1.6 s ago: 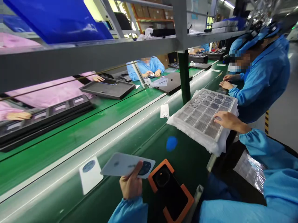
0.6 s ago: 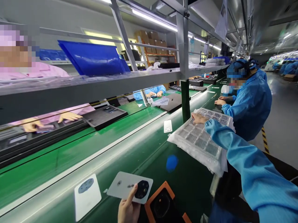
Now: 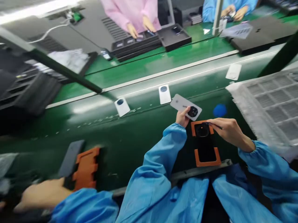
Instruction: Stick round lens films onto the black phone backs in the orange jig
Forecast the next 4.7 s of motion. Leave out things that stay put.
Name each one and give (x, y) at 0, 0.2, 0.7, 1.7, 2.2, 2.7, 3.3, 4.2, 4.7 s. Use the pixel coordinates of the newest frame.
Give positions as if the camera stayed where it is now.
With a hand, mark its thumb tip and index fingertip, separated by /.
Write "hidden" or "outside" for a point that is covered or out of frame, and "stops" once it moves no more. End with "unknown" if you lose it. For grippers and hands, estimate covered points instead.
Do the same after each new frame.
white phone back cover: (186, 107) (186, 106) (188, 106) (199, 111) (200, 112) (204, 114) (180, 110) (203, 140) (204, 144)
round lens film: (208, 123) (200, 130) (200, 130) (202, 130) (202, 130) (202, 130) (202, 130) hidden hidden
left hand: (190, 106)/(188, 105) (190, 105)/(188, 105) (191, 105)/(190, 105) (201, 111)/(203, 108) (201, 111)/(204, 109) (206, 114)/(208, 109) (184, 112)/(183, 108) (198, 141)/(201, 133) (198, 142)/(200, 135)
right hand: (210, 125)/(204, 124) (206, 132)/(198, 132) (204, 136)/(200, 133) (205, 109)/(204, 111) (205, 109)/(205, 111) (207, 109)/(206, 111) (225, 109)/(229, 114) (215, 136)/(206, 133) (212, 138)/(204, 130)

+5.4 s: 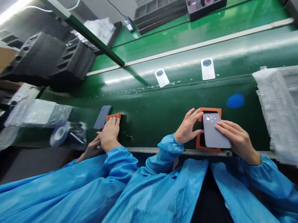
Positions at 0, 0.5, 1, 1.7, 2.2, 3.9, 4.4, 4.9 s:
white phone back cover: (215, 130) (241, 124) (250, 117) (263, 52) stops
white phone back cover: (208, 69) (208, 69) (208, 69) (208, 69) (223, 49) (192, 95) (179, 94) (169, 94)
round lens film: hidden hidden hidden hidden hidden outside (224, 120) (221, 114)
left hand: (203, 131)/(205, 115) (236, 129)/(233, 127) (227, 118)/(224, 119) (206, 93)/(206, 99) (204, 93)/(203, 96) (189, 98)/(190, 93) (193, 98)/(192, 99) (191, 96)/(191, 98)
right hand: (224, 132)/(216, 126) (247, 126)/(244, 121) (236, 122)/(233, 112) (215, 66)/(218, 57) (216, 65)/(222, 61) outside (230, 122)/(222, 119) (216, 120)/(209, 115)

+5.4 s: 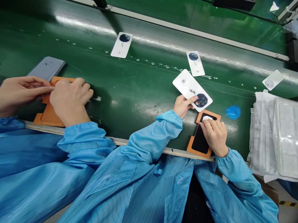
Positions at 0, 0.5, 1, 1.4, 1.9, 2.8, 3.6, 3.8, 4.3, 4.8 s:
white phone back cover: (192, 90) (195, 93) (205, 105) (205, 108) (208, 110) (221, 118) (211, 139) (208, 135) (205, 133) (203, 135)
left hand: (201, 97)/(197, 98) (205, 101)/(200, 102) (207, 109)/(208, 106) (206, 112)/(208, 109) (207, 116)/(211, 108) (222, 127)/(223, 117) (204, 136)/(215, 132) (200, 134)/(213, 132) (196, 130)/(205, 126) (194, 133)/(202, 129)
right hand: (201, 124)/(203, 125) (209, 122)/(207, 120) (213, 110)/(210, 112) (215, 110)/(212, 111) (217, 110)/(214, 110) (225, 116)/(220, 116) (229, 133)/(226, 126) (220, 138)/(213, 131) (216, 135)/(209, 128) (211, 139)/(208, 127)

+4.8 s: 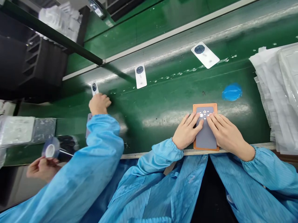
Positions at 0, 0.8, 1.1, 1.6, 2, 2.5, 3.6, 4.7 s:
white phone back cover: (205, 128) (237, 130) (238, 129) (232, 109) (190, 62) (192, 59) (214, 56) (214, 56)
white phone back cover: (205, 55) (205, 55) (205, 55) (205, 55) (205, 55) (211, 44) (124, 49) (177, 91)
round lens film: hidden hidden hidden hidden hidden hidden outside (290, 119)
left hand: (196, 129)/(203, 122) (213, 130)/(209, 118) (223, 134)/(226, 133) (210, 110)/(207, 111) (183, 67)/(176, 63) (189, 71)/(186, 64) (177, 68)/(168, 62) (189, 104)/(183, 98)
right hand: (214, 130)/(207, 118) (238, 128)/(239, 126) (238, 124)/(240, 118) (232, 113)/(236, 112) (219, 70)/(222, 68) (223, 58)/(236, 49) outside (258, 115)/(250, 100)

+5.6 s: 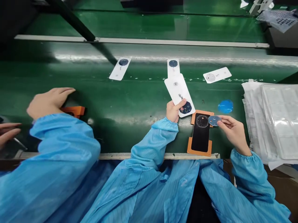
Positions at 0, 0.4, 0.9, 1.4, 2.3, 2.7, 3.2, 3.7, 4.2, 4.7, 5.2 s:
white phone back cover: (180, 95) (182, 95) (183, 93) (198, 104) (206, 110) (206, 111) (207, 111) (187, 94) (202, 133) (197, 134) (197, 137)
round lens film: (215, 121) (202, 120) (199, 121) (200, 122) (200, 122) (200, 122) (200, 122) (200, 122) hidden hidden hidden
left hand: (187, 100)/(184, 100) (182, 93)/(184, 99) (190, 101)/(188, 102) (196, 108)/(202, 106) (205, 119)/(207, 105) (205, 119)/(207, 104) (204, 120)/(206, 104) (185, 98)/(190, 100) (197, 133)/(208, 128) (193, 128)/(199, 125) (192, 137)/(197, 130)
right hand: (217, 122)/(216, 118) (210, 125)/(203, 122) (201, 129)/(198, 125) (204, 108)/(204, 109) (206, 107)/(205, 108) (206, 108)/(204, 107) (206, 108)/(205, 108) (229, 109)/(230, 111) (216, 135)/(208, 128) (211, 131)/(204, 123) (211, 140)/(205, 125)

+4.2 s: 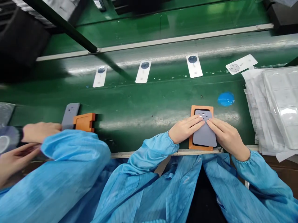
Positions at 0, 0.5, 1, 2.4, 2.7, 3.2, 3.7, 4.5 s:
white phone back cover: (204, 128) (200, 129) (200, 133) (228, 125) (228, 122) (190, 74) stops
white phone back cover: (194, 66) (194, 66) (194, 66) (194, 66) (194, 66) (194, 66) (215, 66) (220, 70)
left hand: (196, 128)/(206, 122) (193, 124)/(199, 120) (193, 133)/(198, 125) (230, 133)/(229, 134) (224, 129)/(223, 129) (183, 67)/(177, 61) (199, 82)/(213, 74) (212, 71)/(224, 71)
right hand: (215, 129)/(206, 122) (212, 125)/(203, 118) (212, 134)/(204, 119) (236, 124)/(233, 128) (233, 123)/(232, 127) (232, 125)/(229, 124) (221, 132)/(217, 134) (219, 132)/(216, 133)

